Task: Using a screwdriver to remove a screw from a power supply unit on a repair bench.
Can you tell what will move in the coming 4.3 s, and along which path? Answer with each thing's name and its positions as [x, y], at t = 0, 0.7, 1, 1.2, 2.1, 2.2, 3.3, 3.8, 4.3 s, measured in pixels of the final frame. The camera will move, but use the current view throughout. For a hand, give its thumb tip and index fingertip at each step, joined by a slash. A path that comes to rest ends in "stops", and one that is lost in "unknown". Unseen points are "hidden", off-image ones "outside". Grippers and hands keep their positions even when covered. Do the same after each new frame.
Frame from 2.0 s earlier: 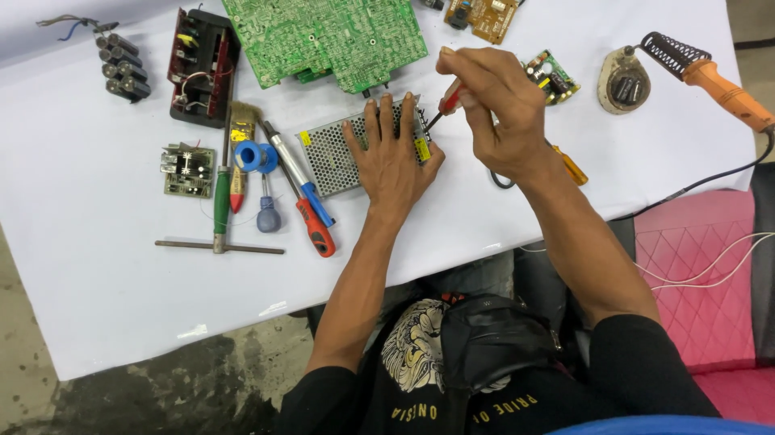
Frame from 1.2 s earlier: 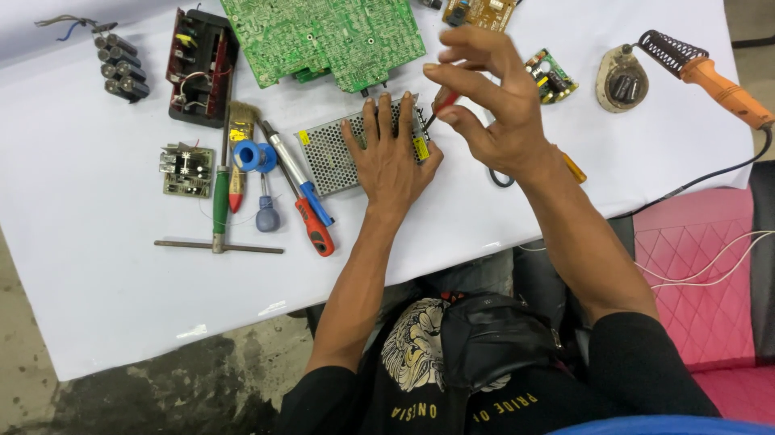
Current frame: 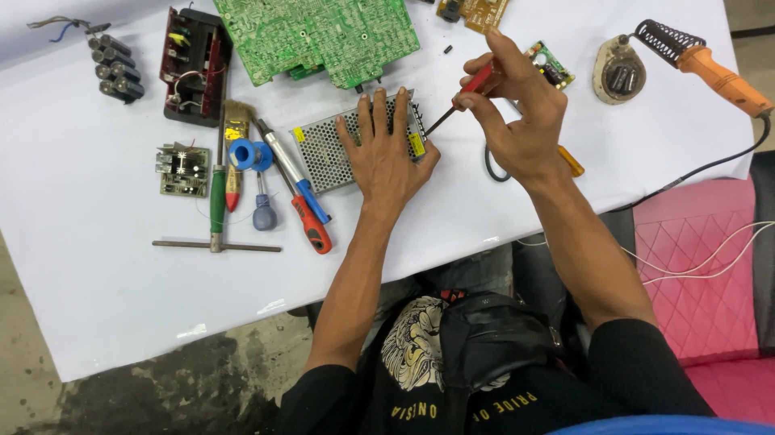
red translucent-handled screwdriver: [466, 95] [464, 102] [460, 102] [441, 108] [439, 103] [439, 102] [440, 102] [438, 103] [444, 97]
right hand: [460, 88]/[497, 37] [460, 100]/[495, 51] [445, 108]/[476, 70] [424, 116]/[439, 73] [422, 136]/[404, 125] [450, 94]/[431, 70] [464, 91]/[437, 58] [447, 86]/[432, 66] [447, 90]/[452, 48]

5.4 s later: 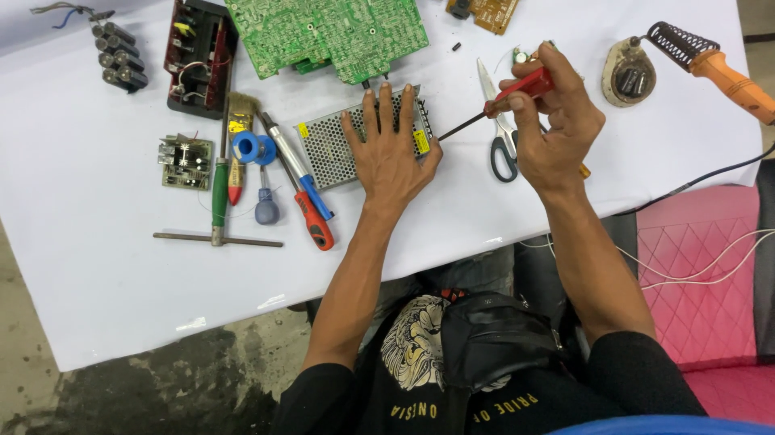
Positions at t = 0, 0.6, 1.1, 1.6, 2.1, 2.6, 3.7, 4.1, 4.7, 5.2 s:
red translucent-handled screwdriver: [498, 104] [482, 108] [482, 108] [483, 109] [466, 116] [450, 115] [449, 113] [451, 116] [458, 113] [505, 116]
left hand: [431, 137]/[408, 85] [435, 145]/[409, 89] [435, 144]/[409, 87] [435, 143]/[408, 88] [431, 144]/[410, 88] [432, 145]/[412, 88] [437, 142]/[410, 87] [436, 142]/[411, 87] [436, 142]/[413, 87] [439, 152]/[411, 88]
right hand: [517, 91]/[548, 48] [496, 99]/[527, 58] [496, 103]/[528, 61] [502, 100]/[532, 64] [451, 118]/[476, 87] [445, 120]/[443, 97] [450, 118]/[445, 80] [451, 111]/[449, 82] [457, 109]/[467, 70] [524, 105]/[560, 69]

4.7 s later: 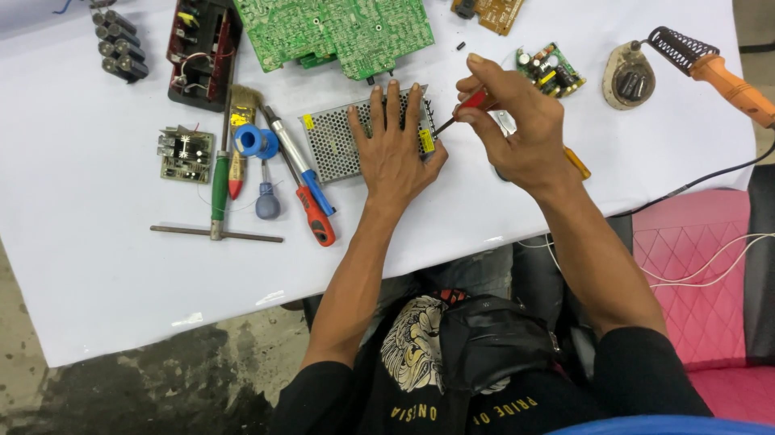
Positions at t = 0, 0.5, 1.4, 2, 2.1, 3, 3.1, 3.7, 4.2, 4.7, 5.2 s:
red translucent-handled screwdriver: [465, 109] [511, 114] [500, 121] [482, 117] [477, 115] [475, 117] [471, 121] [468, 119] [470, 120] [464, 123] [473, 128]
left hand: [439, 140]/[417, 84] [441, 150]/[415, 85] [436, 142]/[417, 86] [436, 158]/[422, 89] stops
right hand: [463, 106]/[476, 65] [529, 103]/[567, 67] [515, 115]/[553, 79] [470, 113]/[496, 86] [469, 112]/[487, 80] [464, 117]/[484, 84] [459, 122]/[473, 91] [463, 117]/[464, 87] [481, 106]/[470, 86] [488, 118]/[465, 85] [476, 117]/[477, 95]

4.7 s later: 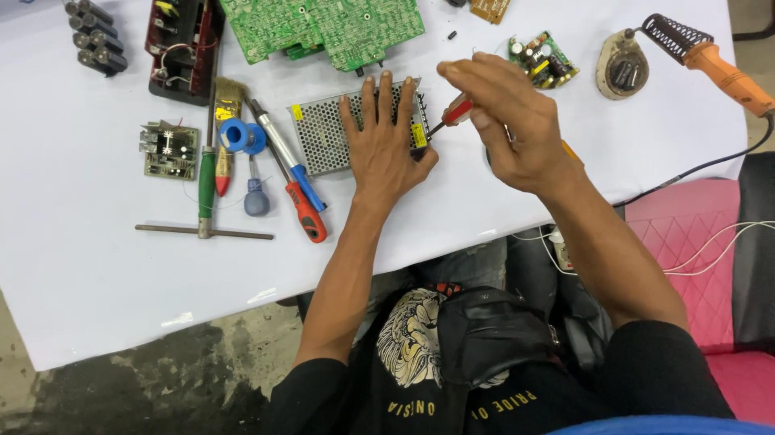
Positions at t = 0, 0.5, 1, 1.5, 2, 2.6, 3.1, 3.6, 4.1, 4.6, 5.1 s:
red translucent-handled screwdriver: [453, 114] [463, 118] [459, 111] [460, 117] [461, 111] [460, 111] [459, 114] [506, 75] [482, 65] [479, 63] [474, 70]
left hand: [429, 148]/[412, 78] [431, 147]/[412, 79] [432, 146]/[412, 78] [433, 138]/[412, 79] [426, 140]/[412, 81] [419, 106]/[398, 82] stops
right hand: [478, 108]/[454, 74] [465, 107]/[466, 84] [484, 94]/[466, 73] [465, 100]/[465, 86] [479, 98]/[470, 71] [470, 107]/[467, 72] [453, 123]/[463, 83] [538, 60]/[579, 12] [506, 57]/[537, 12] [502, 55]/[531, 11] [488, 63]/[515, 22]

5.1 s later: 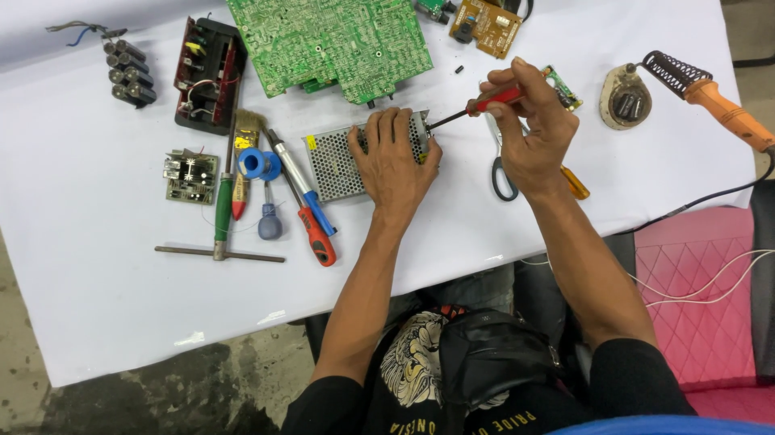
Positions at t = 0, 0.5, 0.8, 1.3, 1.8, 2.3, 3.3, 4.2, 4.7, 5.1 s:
red translucent-handled screwdriver: [480, 106] [448, 99] [454, 88] [456, 94] [444, 97] [443, 95] [449, 90] [445, 86] stops
right hand: [493, 99]/[518, 65] [461, 91]/[445, 60] [449, 84]/[459, 34] [456, 77]/[449, 44] [444, 75]/[436, 55] [457, 82]/[439, 50] [459, 90]/[442, 41] [438, 69]/[439, 36] [458, 80]/[444, 35] [458, 65]/[444, 31]

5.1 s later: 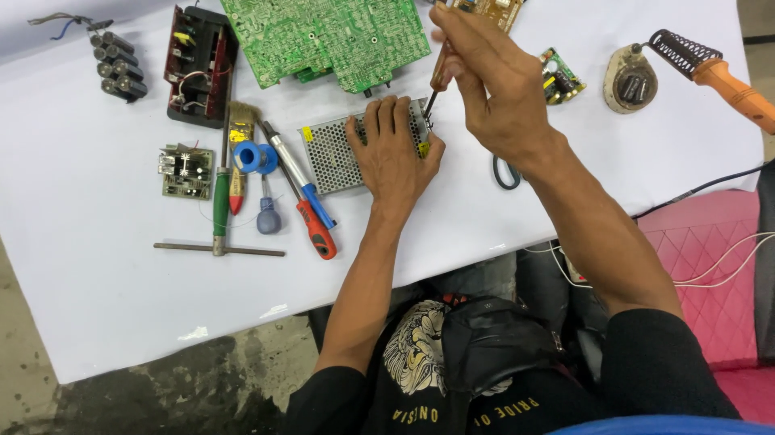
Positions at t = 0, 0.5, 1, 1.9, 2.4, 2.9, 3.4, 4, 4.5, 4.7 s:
red translucent-handled screwdriver: [441, 76] [440, 82] [461, 76] [471, 89] [439, 97] [450, 92] stops
right hand: [457, 50]/[441, 14] [435, 52]/[434, 26] [463, 64]/[488, 17] [474, 79]/[507, 31] [439, 93]/[431, 53] [466, 67]/[451, 41] [464, 58]/[455, 34] [446, 71]/[452, 43] [455, 77]/[442, 33] [454, 76]/[455, 29]

